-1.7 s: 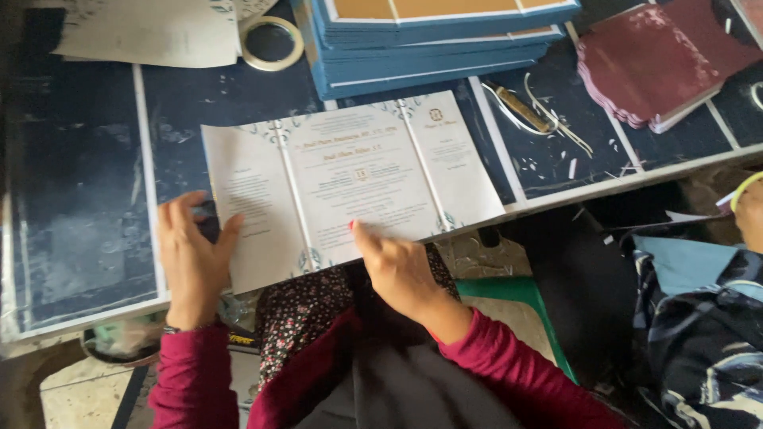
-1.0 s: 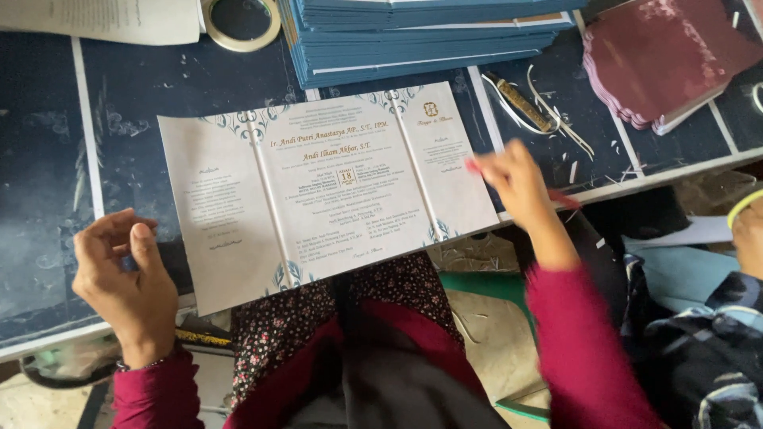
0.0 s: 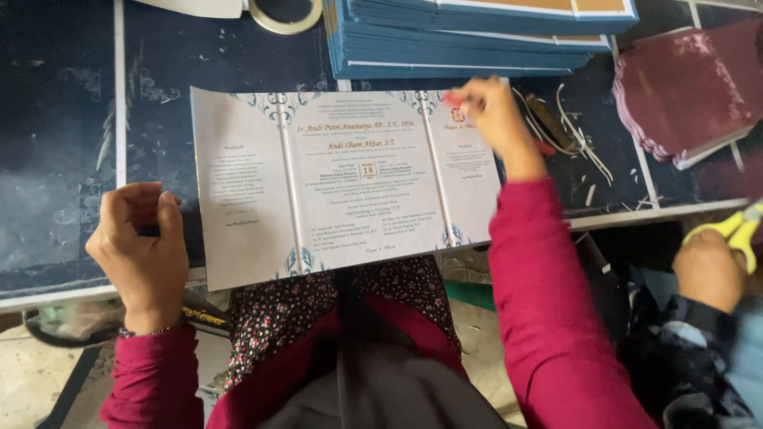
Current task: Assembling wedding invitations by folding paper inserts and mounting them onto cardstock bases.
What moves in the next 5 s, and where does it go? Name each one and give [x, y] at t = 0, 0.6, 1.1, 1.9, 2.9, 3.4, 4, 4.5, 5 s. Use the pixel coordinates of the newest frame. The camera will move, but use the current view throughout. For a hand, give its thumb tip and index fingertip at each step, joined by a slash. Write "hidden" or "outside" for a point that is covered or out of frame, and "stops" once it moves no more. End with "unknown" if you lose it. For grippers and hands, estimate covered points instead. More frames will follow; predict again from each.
red stick tool: [501, 124] [474, 112] [461, 179] [389, 115] [331, 257] [302, 151] [303, 132] [306, 127] [304, 167]
left hand: [160, 197]/[154, 192] [172, 200]/[166, 198] [178, 199]/[172, 194] [174, 200]/[163, 197] [184, 203]/[167, 193] [180, 204]/[166, 194] [186, 201]/[174, 188] [184, 195]/[167, 187] [190, 200]/[173, 191]
right hand: [461, 107]/[448, 99] [434, 96]/[422, 87] [418, 175]/[434, 176] [341, 107]/[330, 98] [286, 269]/[270, 275] [262, 144]/[255, 143] [245, 123]/[235, 120] [258, 127]/[239, 125] [237, 170]/[247, 167]

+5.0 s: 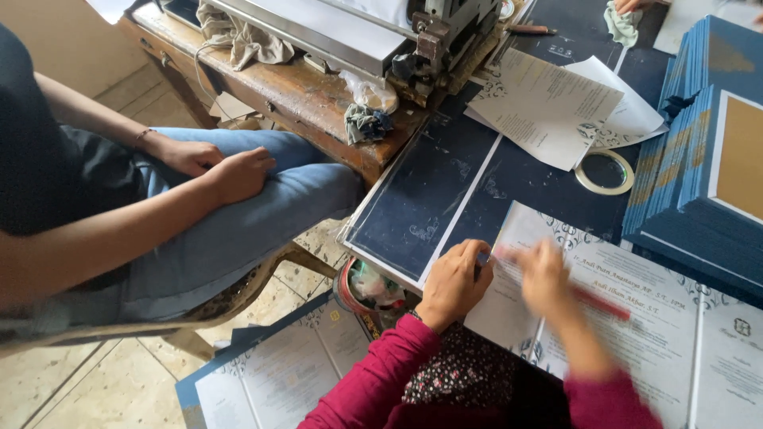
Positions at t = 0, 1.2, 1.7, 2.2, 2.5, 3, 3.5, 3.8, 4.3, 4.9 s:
printed invitation card with blue cover: [620, 322] [628, 319] [626, 315] [632, 320] [631, 326] [644, 328] [642, 329] [638, 327] [636, 321] [653, 329]
red stick tool: [564, 285] outside [540, 244] [632, 393] outside outside [685, 403] [684, 360] outside [501, 269]
left hand: [493, 262]/[487, 252] [497, 262]/[497, 262] [499, 261]/[500, 257] [516, 269]/[515, 270] [516, 270]/[509, 270] [525, 268]/[513, 270] [522, 269]/[512, 273] [519, 268]/[513, 271] [515, 263]/[512, 264] [494, 249]/[500, 230]
right hand: [510, 258]/[517, 260] [751, 322]/[749, 308] [522, 215]/[517, 197] [488, 344]/[469, 316] outside [642, 411]/[649, 381] [691, 347]/[698, 327] [692, 310]/[696, 291] [567, 390]/[584, 362] [489, 243]/[493, 227]

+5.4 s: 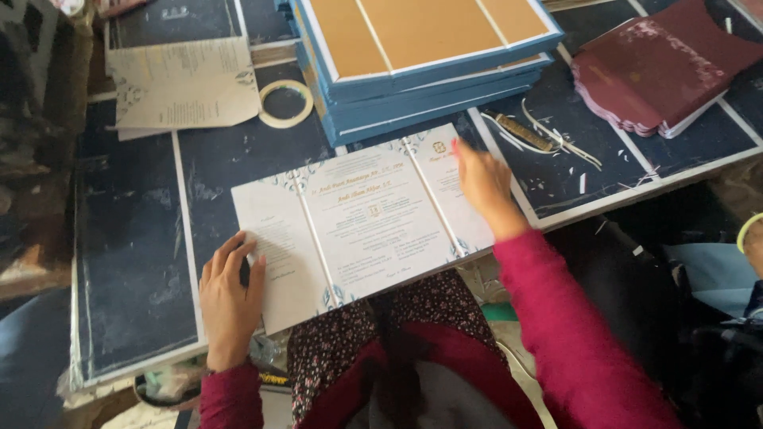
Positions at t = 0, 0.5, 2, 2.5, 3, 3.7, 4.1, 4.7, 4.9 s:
printed invitation card with blue cover: [372, 224] [378, 223] outside outside [223, 422] stops
red stick tool: [483, 191] [530, 200] hidden hidden hidden [531, 199] stops
blue and tan cardstock base: [429, 30] [429, 30] hidden hidden hidden [428, 15] [425, 13] [422, 55] [420, 78]
left hand: [260, 260]/[253, 244] [272, 265]/[239, 240] outside outside outside [391, 80]/[385, 73] [389, 75]/[384, 67] unknown
right hand: [462, 158]/[454, 145] [489, 187]/[477, 179] unknown

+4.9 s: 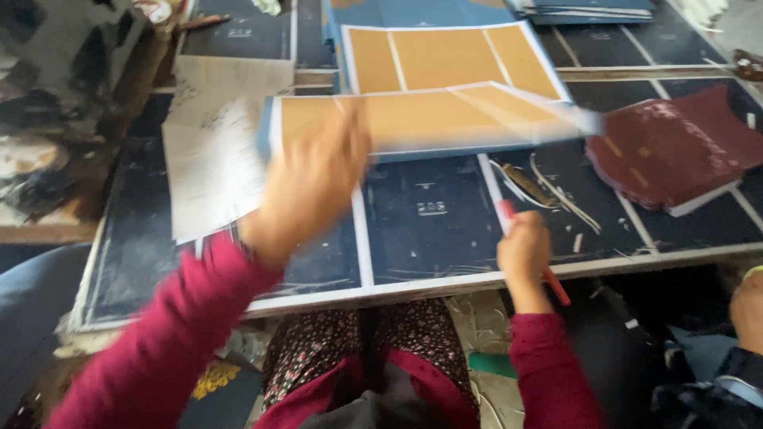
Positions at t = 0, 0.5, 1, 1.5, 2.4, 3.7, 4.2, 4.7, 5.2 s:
red stick tool: [534, 253] [550, 274] [557, 281] [516, 233] [526, 281] [398, 303] [387, 223] [373, 214] [524, 285]
blue and tan cardstock base: [423, 119] [416, 247] [426, 247] [382, 240] [379, 228] stops
curled bundle of printed inserts: [215, 179] [215, 179] [162, 182] [177, 192] stops
left hand: [367, 143]/[362, 110] [347, 288]/[354, 259] [259, 207]/[244, 202] [408, 279]/[410, 249] [446, 296]/[441, 236] [340, 315]/[326, 242] [337, 316]/[325, 241] [332, 318]/[326, 243] [341, 321]/[330, 242]
right hand: [515, 227]/[520, 225] [526, 250]/[525, 243] [533, 257]/[536, 245] [480, 202]/[480, 202] [467, 256]/[482, 264] [331, 299]/[338, 302] [336, 208]/[345, 213] [326, 205]/[332, 199] [497, 281]/[501, 269]

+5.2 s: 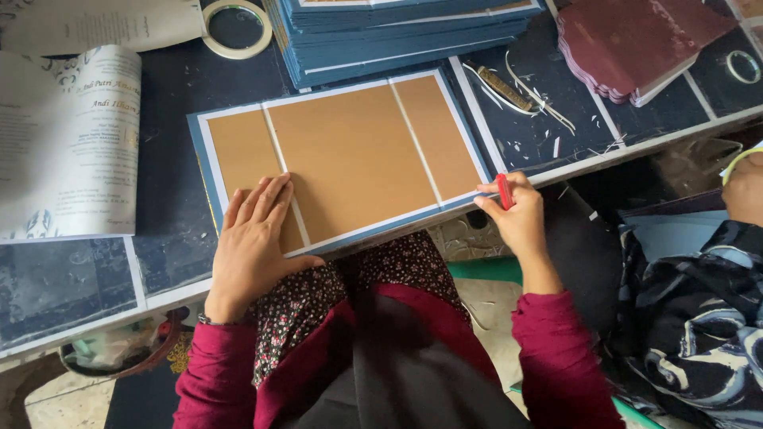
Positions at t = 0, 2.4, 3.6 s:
red stick tool: [505, 197] [528, 222] [392, 266]
right hand: [478, 197]/[481, 184] [503, 219]/[499, 209] [362, 234]/[362, 229]

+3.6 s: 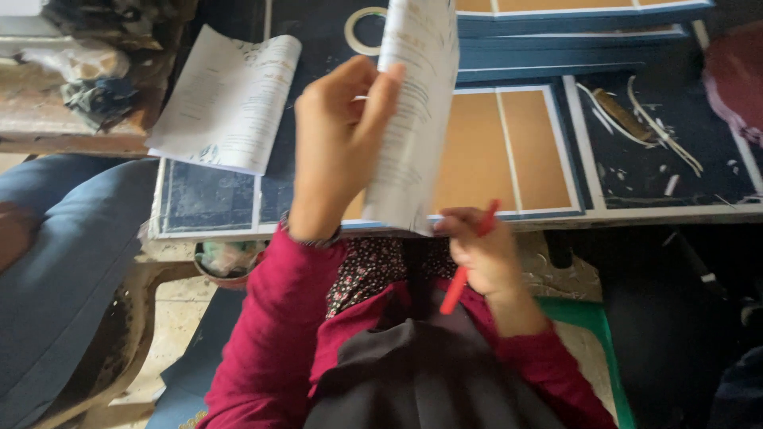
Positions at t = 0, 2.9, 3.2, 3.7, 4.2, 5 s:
red stick tool: [470, 257] [626, 240] [627, 217] [622, 216] [614, 213] [609, 222]
printed white insert sheet: [411, 113] [463, 134] [441, 145] [431, 142] [443, 148] [436, 163]
left hand: [400, 72]/[381, 115] [326, 201]/[319, 207] [316, 211]/[316, 205] [321, 209]/[314, 209] [329, 213]/[310, 193] [569, 147]/[563, 97]
right hand: [449, 221]/[450, 217] [613, 202]/[620, 201] [591, 204]/[604, 196] [582, 204]/[593, 203] [584, 202]/[586, 200] [578, 206]/[582, 191]

